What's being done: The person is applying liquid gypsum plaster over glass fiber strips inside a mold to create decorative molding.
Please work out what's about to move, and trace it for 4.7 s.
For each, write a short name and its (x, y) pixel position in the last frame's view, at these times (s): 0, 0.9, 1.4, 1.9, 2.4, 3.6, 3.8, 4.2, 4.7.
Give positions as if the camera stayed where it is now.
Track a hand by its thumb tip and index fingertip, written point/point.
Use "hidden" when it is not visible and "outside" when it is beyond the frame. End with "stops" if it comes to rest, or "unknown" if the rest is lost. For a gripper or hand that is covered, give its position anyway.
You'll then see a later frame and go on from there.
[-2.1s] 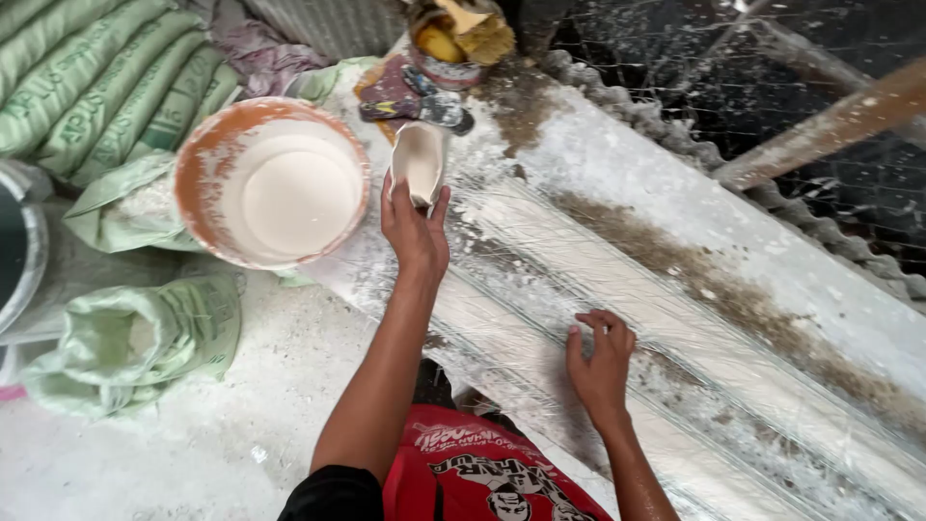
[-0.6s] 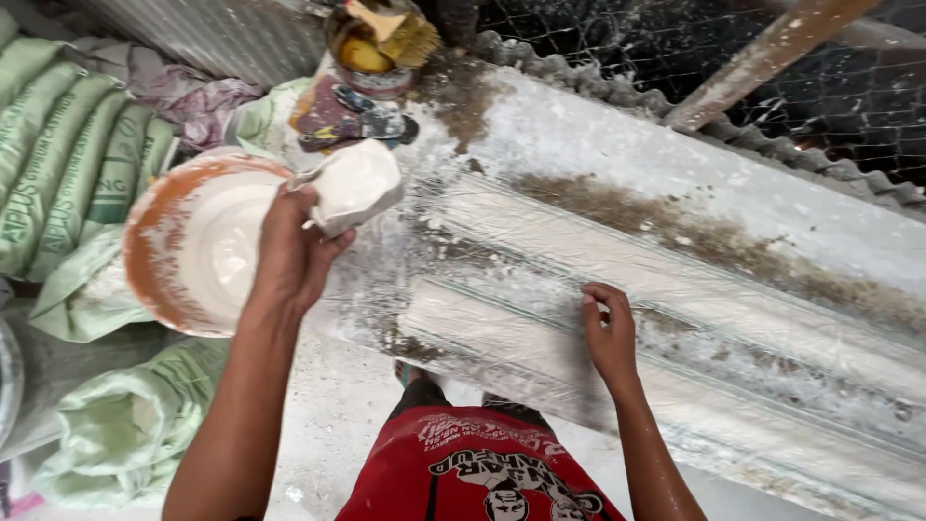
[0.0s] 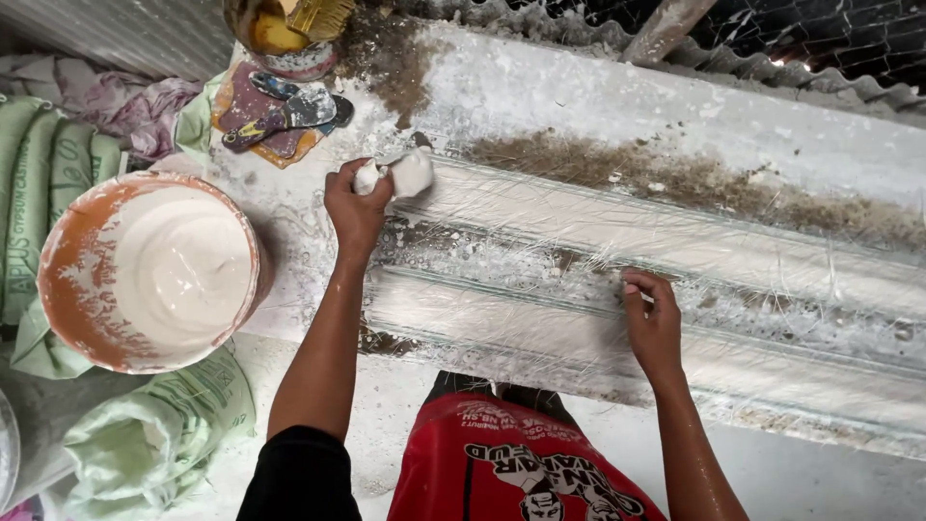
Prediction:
plaster-coated plastic scoop: (401, 175) (785, 243) outside outside outside outside outside outside (396, 456)
left hand: (387, 172)/(371, 159) (786, 254)/(781, 228) outside outside outside outside outside outside (403, 486)/(361, 484)
right hand: (631, 284)/(627, 275) outside outside outside outside outside outside/(912, 480) (795, 465)/(778, 458) (599, 419)/(586, 410)

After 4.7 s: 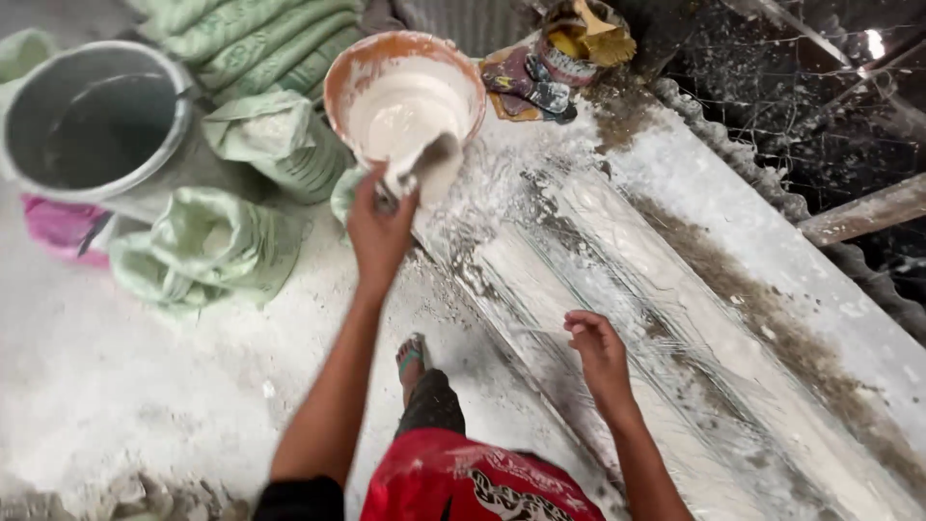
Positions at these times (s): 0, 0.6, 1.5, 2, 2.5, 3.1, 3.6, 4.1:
plaster-coated plastic scoop: (427, 168) (444, 137) (471, 89) (498, 211) (569, 268) outside outside outside
left hand: (412, 191)/(383, 167) (412, 142)/(412, 144) (437, 68)/(447, 80) (486, 200)/(483, 187) (561, 261)/(564, 234) outside outside outside
right hand: (578, 326)/(569, 317) (531, 253)/(529, 247) (588, 344)/(586, 335) (638, 465)/(639, 451) outside outside outside outside

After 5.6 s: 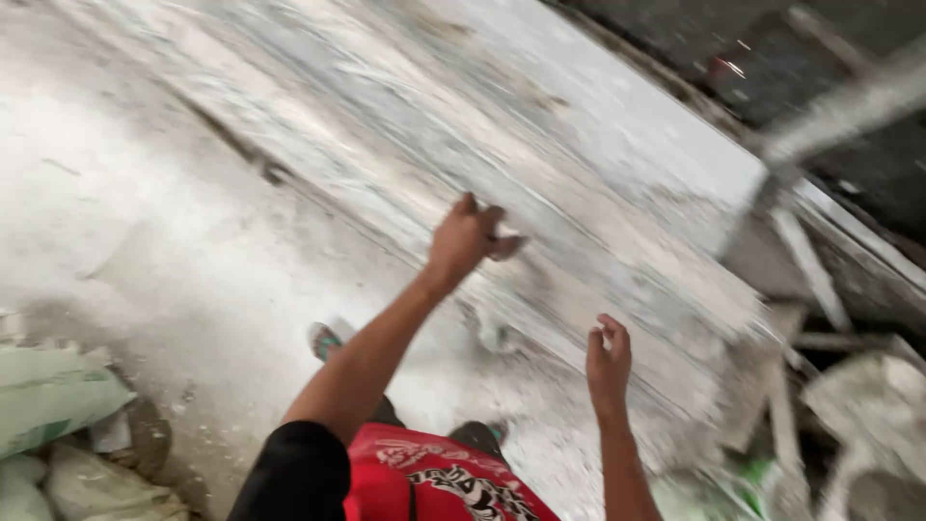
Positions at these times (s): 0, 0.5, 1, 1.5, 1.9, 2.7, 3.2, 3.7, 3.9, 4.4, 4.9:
plaster-coated plastic scoop: (505, 236) (170, 12) outside outside outside outside stops
left hand: (500, 234)/(491, 203) (232, 50)/(204, 8) outside outside outside outside outside (206, 167)/(152, 122) (273, 242)/(228, 212) (474, 404)/(434, 372) (575, 466)/(538, 429)
right hand: (596, 331)/(602, 319) (397, 149)/(405, 133) outside outside outside outside outside (390, 98)/(385, 62) (458, 156)/(455, 120) (613, 304)/(600, 266) (682, 388)/(674, 347)

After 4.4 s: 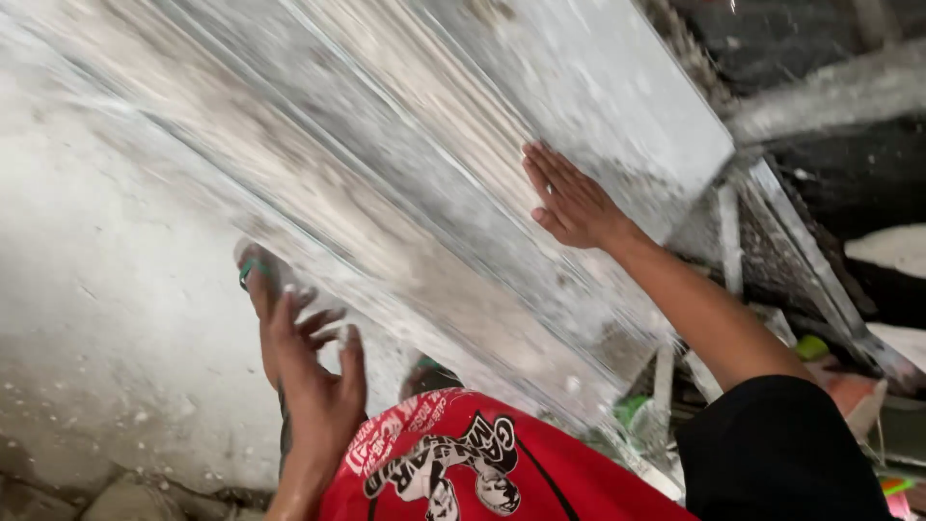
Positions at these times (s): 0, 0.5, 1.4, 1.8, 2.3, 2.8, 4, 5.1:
left hand: (345, 334)/(286, 293) (466, 397)/(428, 360) (410, 365)/(361, 323) (143, 205)/(59, 145) outside unknown
right hand: (534, 211)/(527, 161) (583, 303)/(583, 261) (453, 184)/(458, 130) outside outside unknown

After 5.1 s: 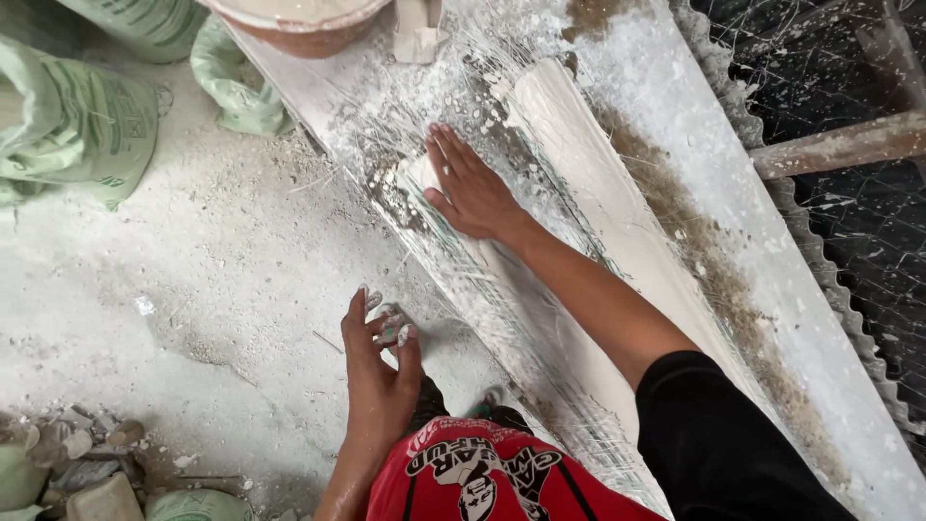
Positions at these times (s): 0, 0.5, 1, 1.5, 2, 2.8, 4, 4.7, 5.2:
left hand: (409, 333)/(362, 291) outside outside outside outside outside outside outside outside
right hand: (424, 190)/(431, 139) (586, 441)/(584, 394) outside outside outside outside outside outside outside/(596, 504)

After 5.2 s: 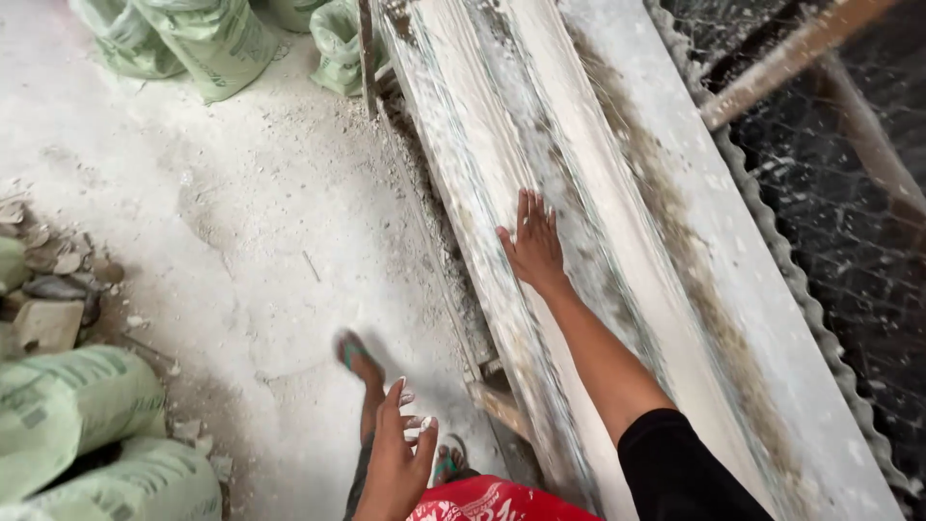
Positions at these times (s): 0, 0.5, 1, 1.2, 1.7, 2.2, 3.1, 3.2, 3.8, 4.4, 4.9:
left hand: (433, 424)/(401, 377) (375, 40)/(353, 9) outside outside outside outside (539, 68)/(555, 97) (545, 91)/(563, 122) (593, 252)/(610, 279) (643, 442)/(666, 475) outside
right hand: (498, 228)/(526, 191) outside outside outside outside outside (533, 85)/(563, 104) (538, 111)/(567, 131) (579, 281)/(609, 304) (635, 476)/(664, 501) outside

